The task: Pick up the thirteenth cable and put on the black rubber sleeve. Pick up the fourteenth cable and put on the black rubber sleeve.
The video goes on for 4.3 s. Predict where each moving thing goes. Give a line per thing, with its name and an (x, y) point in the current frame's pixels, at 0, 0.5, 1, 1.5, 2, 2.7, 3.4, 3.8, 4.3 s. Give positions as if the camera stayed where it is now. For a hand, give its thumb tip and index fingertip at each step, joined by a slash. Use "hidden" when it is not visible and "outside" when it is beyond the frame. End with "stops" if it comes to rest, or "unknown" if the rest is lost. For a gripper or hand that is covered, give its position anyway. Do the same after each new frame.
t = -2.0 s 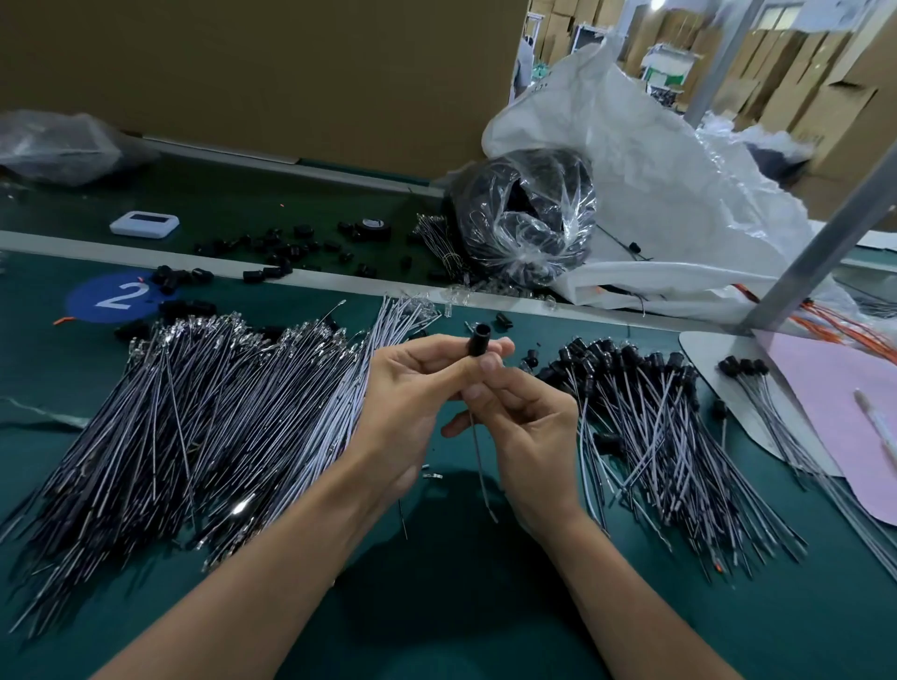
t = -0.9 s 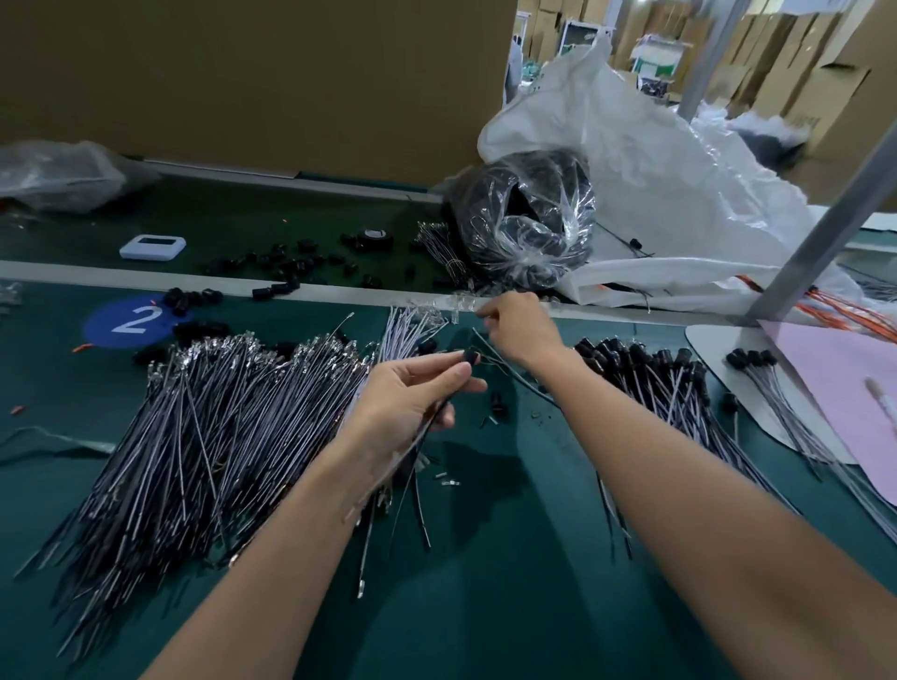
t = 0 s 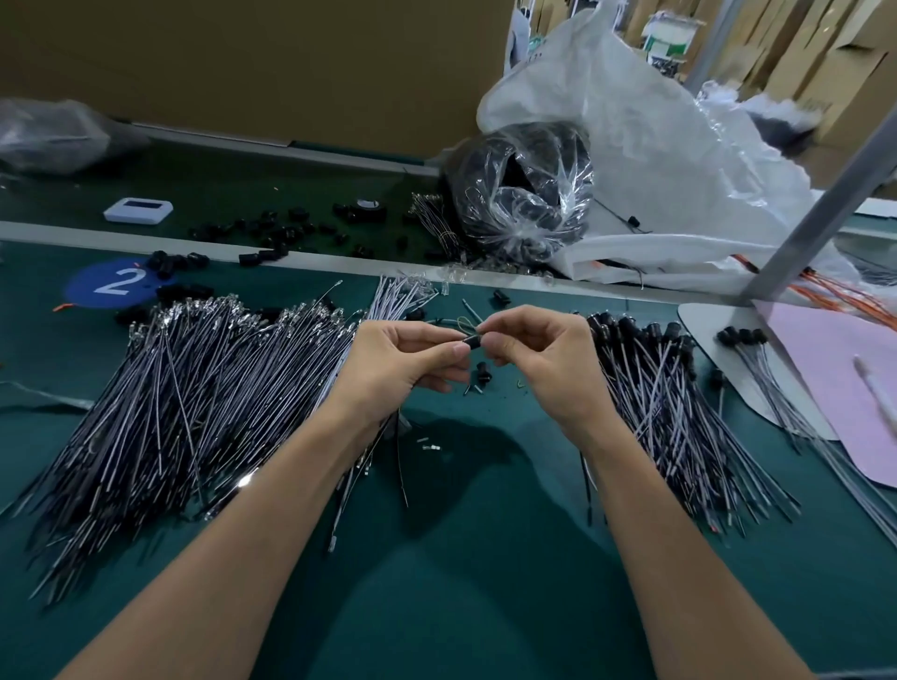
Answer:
cable with black rubber sleeve: (471, 342) (480, 354) (480, 366) (695, 277) hidden hidden hidden hidden hidden
thin grey and black cable: hidden hidden hidden hidden hidden hidden (366, 407) (450, 322) (399, 419)
left hand: (469, 350)/(470, 342) (472, 357)/(478, 350) (478, 362)/(482, 358) (345, 260)/(386, 282) (331, 270)/(367, 289) (339, 273)/(375, 294) (303, 280)/(374, 317) (353, 293)/(377, 320) (335, 286)/(378, 319)
right hand: (481, 339)/(477, 331) (483, 357)/(492, 351) (478, 365)/(487, 359) (708, 231)/(686, 227) (416, 373)/(428, 387) (381, 378)/(392, 394) (364, 383)/(373, 403) (449, 284)/(443, 283) (413, 403)/(400, 407)

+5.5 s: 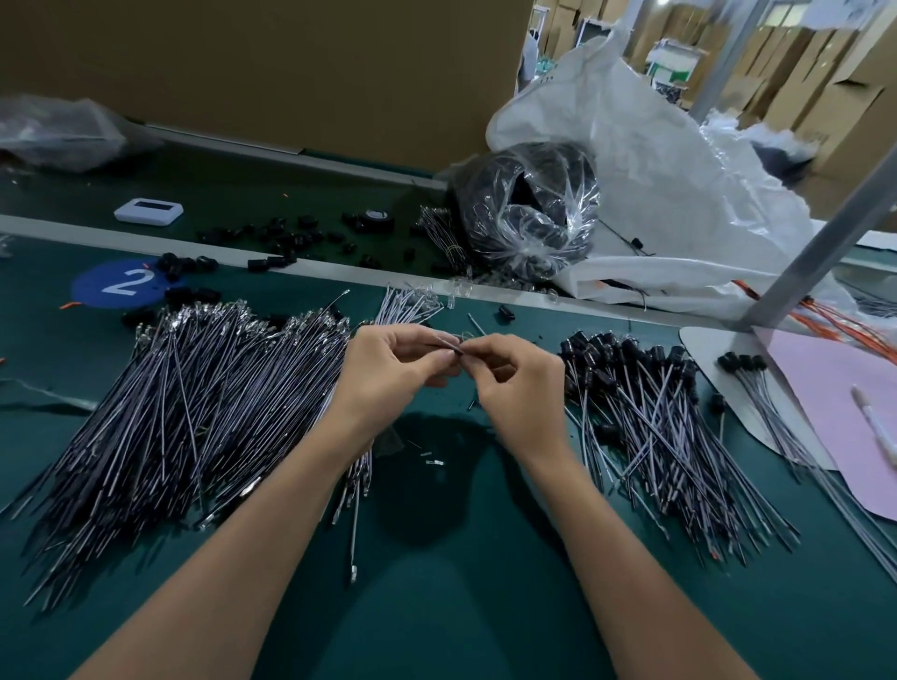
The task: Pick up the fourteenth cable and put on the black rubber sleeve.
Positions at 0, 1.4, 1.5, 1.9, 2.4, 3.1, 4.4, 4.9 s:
thin grey and black cable: (460, 352) (488, 344) (488, 347) (491, 343) (492, 342) (486, 346) (476, 345) (486, 351)
left hand: (448, 358)/(460, 345) (450, 343)/(467, 326) (454, 346)/(470, 328) (445, 337)/(455, 319) (454, 338)/(465, 321) (470, 358)/(475, 327) (444, 326)/(444, 312) (466, 335)/(471, 326)
right hand: (468, 357)/(460, 348) (505, 346)/(501, 342) (503, 346)/(500, 343) (510, 343)/(506, 339) (506, 343)/(503, 339) (487, 347)/(492, 343) (480, 351)/(484, 354) (472, 362)/(478, 334)

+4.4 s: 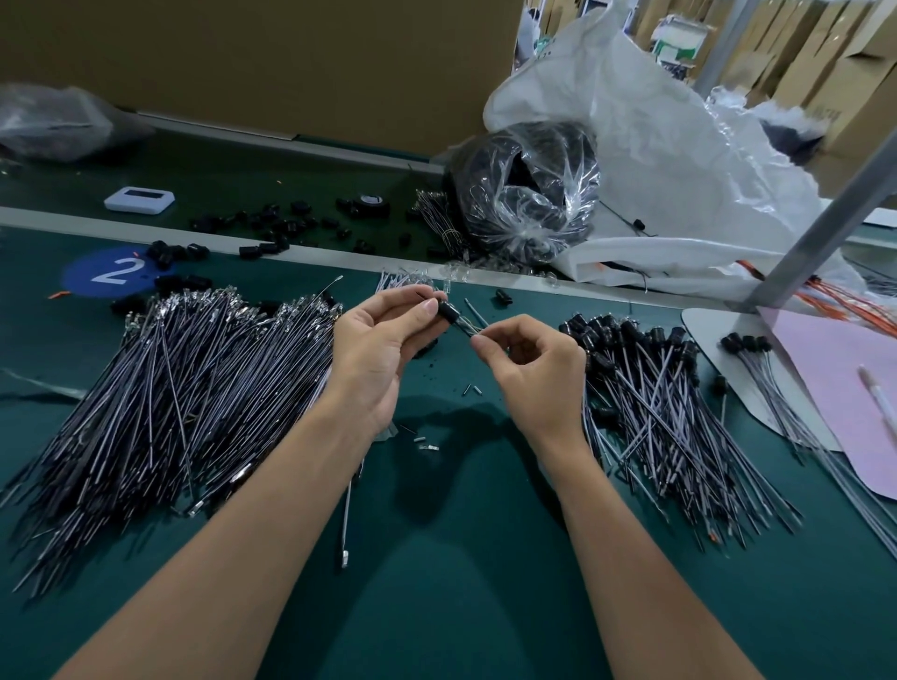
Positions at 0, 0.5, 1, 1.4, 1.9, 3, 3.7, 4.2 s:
thin grey and black cable: (469, 329) (479, 336) (422, 300) (534, 344) (475, 392) (478, 373) (470, 373) (467, 378)
black rubber sleeve: (447, 311) (465, 333) (487, 328) (546, 288) (460, 309) (457, 320) (453, 323) (451, 328)
left hand: (436, 310)/(435, 296) (458, 319)/(464, 310) (352, 271)/(352, 267) (429, 266)/(451, 298) (456, 307)/(459, 298) (454, 298)/(447, 293) (447, 304)/(457, 293) (452, 308)/(455, 300)
right hand: (473, 336)/(478, 338) (466, 347)/(471, 319) (482, 336)/(487, 324) (544, 300)/(533, 289) (450, 355)/(449, 344) (459, 342)/(450, 340) (458, 342)/(446, 335) (449, 348)/(444, 347)

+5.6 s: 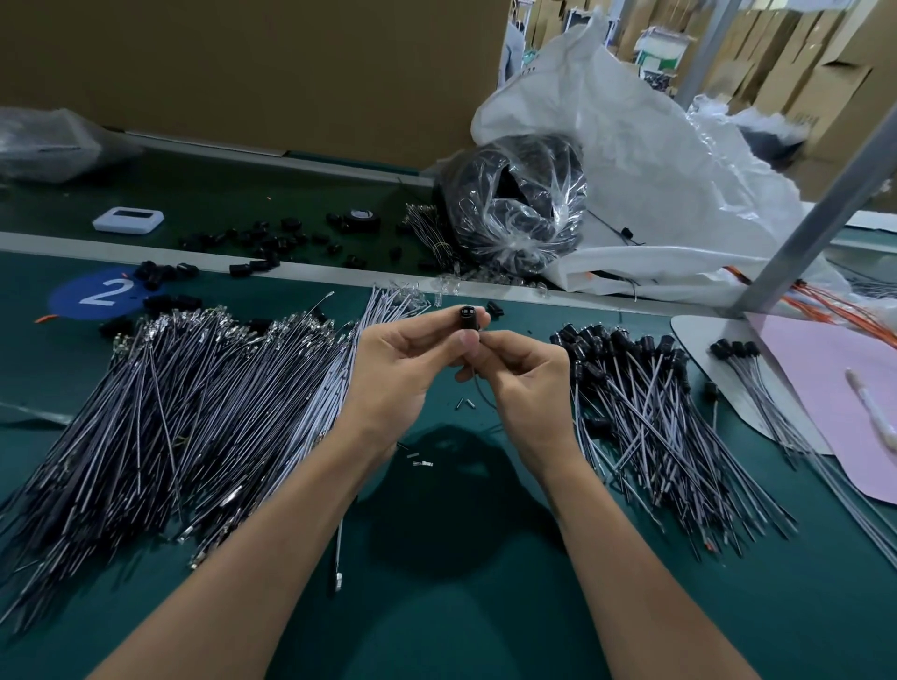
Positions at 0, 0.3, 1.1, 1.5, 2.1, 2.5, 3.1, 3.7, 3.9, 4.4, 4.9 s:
thin grey and black cable: (478, 386) (472, 382) (460, 384) (457, 390) (394, 400) (400, 408) (381, 441) hidden hidden hidden hidden
black rubber sleeve: (468, 317) (468, 313) (467, 316) (455, 307) (423, 322) (444, 328) (451, 336) (472, 350) (475, 353) stops
left hand: (474, 337)/(479, 303) (471, 332)/(478, 310) (478, 339)/(479, 324) (469, 324)/(470, 323) (431, 333)/(435, 326) (444, 340)/(446, 325) (449, 351)/(455, 335) (469, 363)/(477, 351) stops
right hand: (462, 342)/(457, 342) (458, 344)/(449, 344) (453, 347)/(441, 346) (444, 352)/(431, 357) (511, 316)/(484, 352) (452, 291)/(440, 288) (463, 334)/(462, 328) (481, 350)/(481, 343) (485, 356)/(478, 340) (494, 355)/(486, 348) (495, 356)/(487, 353)

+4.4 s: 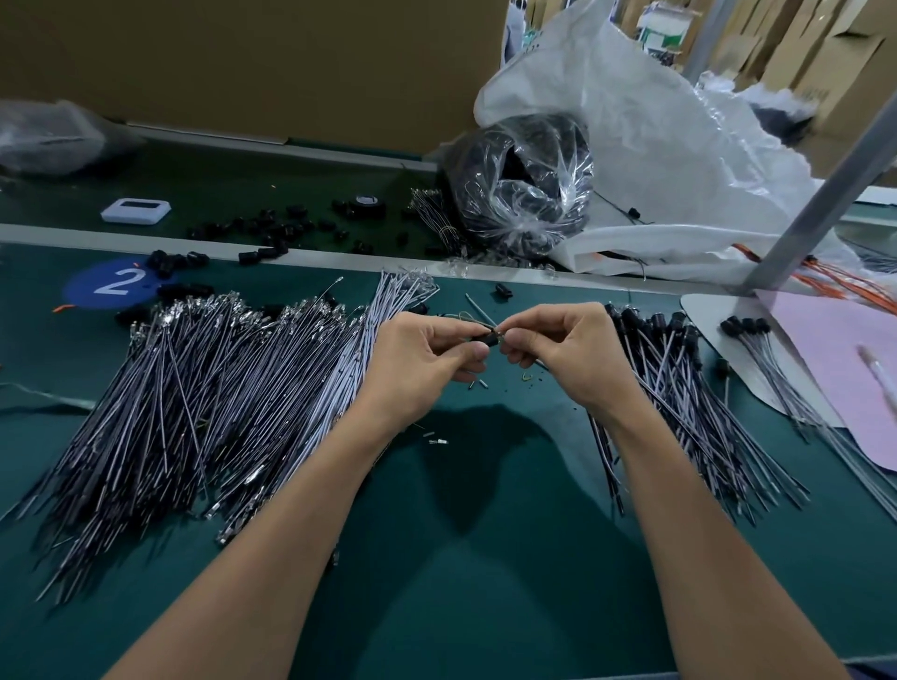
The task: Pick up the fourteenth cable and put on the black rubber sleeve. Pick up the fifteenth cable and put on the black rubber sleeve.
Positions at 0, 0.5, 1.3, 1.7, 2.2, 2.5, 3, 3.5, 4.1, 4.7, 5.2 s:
black rubber sleeve: (489, 338) (490, 340) (490, 335) (565, 290) hidden hidden hidden hidden hidden hidden hidden
thin grey wire: hidden hidden hidden hidden hidden hidden (371, 408) (430, 352) (467, 328) stops
left hand: (483, 349)/(496, 329) (483, 349)/(494, 328) (480, 340)/(493, 322) (421, 269)/(465, 288) (321, 255)/(365, 262) (299, 259)/(345, 264) (297, 257)/(347, 266) (296, 266)/(344, 271) (291, 359)/(278, 354) (266, 360)/(272, 351) (256, 346)/(278, 341)
right hand: (506, 336)/(498, 328) (507, 337)/(500, 332) (493, 339)/(485, 323) (589, 287)/(575, 280) (656, 279)/(660, 260) (396, 397)/(413, 412) (365, 426)/(387, 440) (443, 378)/(439, 382) (476, 346)/(475, 356) (480, 339)/(479, 349) (477, 339)/(475, 349)

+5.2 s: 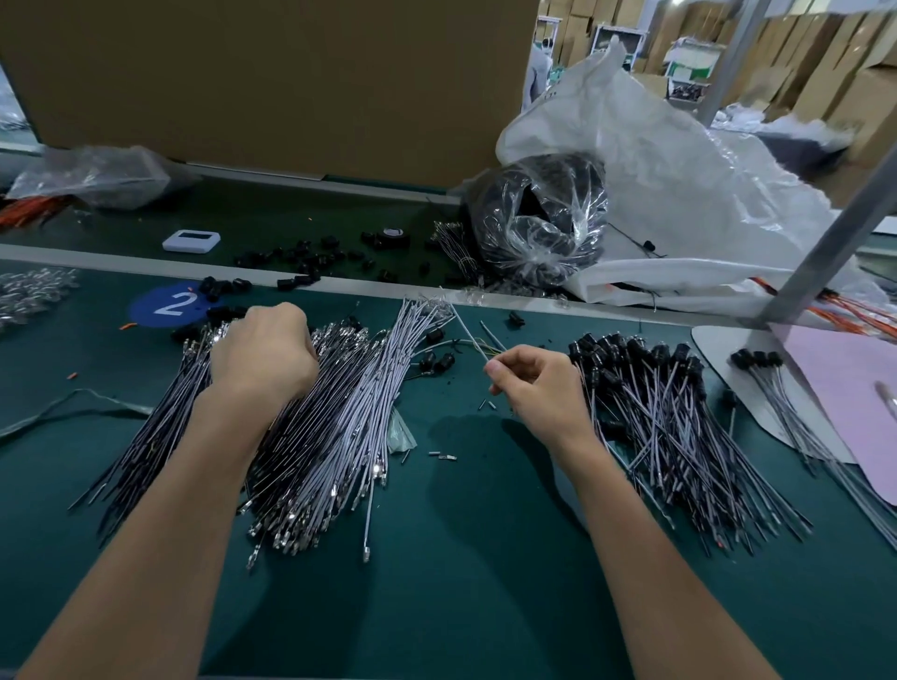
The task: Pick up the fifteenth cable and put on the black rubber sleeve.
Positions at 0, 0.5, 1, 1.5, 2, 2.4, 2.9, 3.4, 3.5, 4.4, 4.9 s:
thin grey wire: (481, 351) (489, 338) (487, 326) (462, 333) (456, 341) (480, 329) (510, 332) (498, 331) (491, 335) stops
thin black wire: hidden (444, 301) (475, 343) (444, 326) (450, 339) (474, 337) (499, 341) (485, 333) (478, 338) (474, 343) (480, 348)
black rubber sleeve: hidden hidden hidden hidden hidden hidden hidden (429, 322) (422, 315) (439, 321) (463, 342)
left hand: (290, 364)/(308, 361) (454, 358)/(473, 365) (458, 328)/(456, 303) (436, 312)/(441, 307) (441, 317)/(449, 319) (470, 324)/(471, 318) (455, 356)/(445, 343) (426, 330)/(428, 317) (415, 323)/(418, 309) (434, 330)/(439, 311) (463, 351)/(467, 333)
right hand: (488, 364)/(485, 373) (490, 356)/(485, 359) (494, 356)/(492, 357) (485, 368)/(478, 367) (477, 372)/(470, 372) (482, 355)/(481, 350) (515, 349)/(516, 350) (503, 347)/(504, 347) (498, 352)/(496, 350) stops

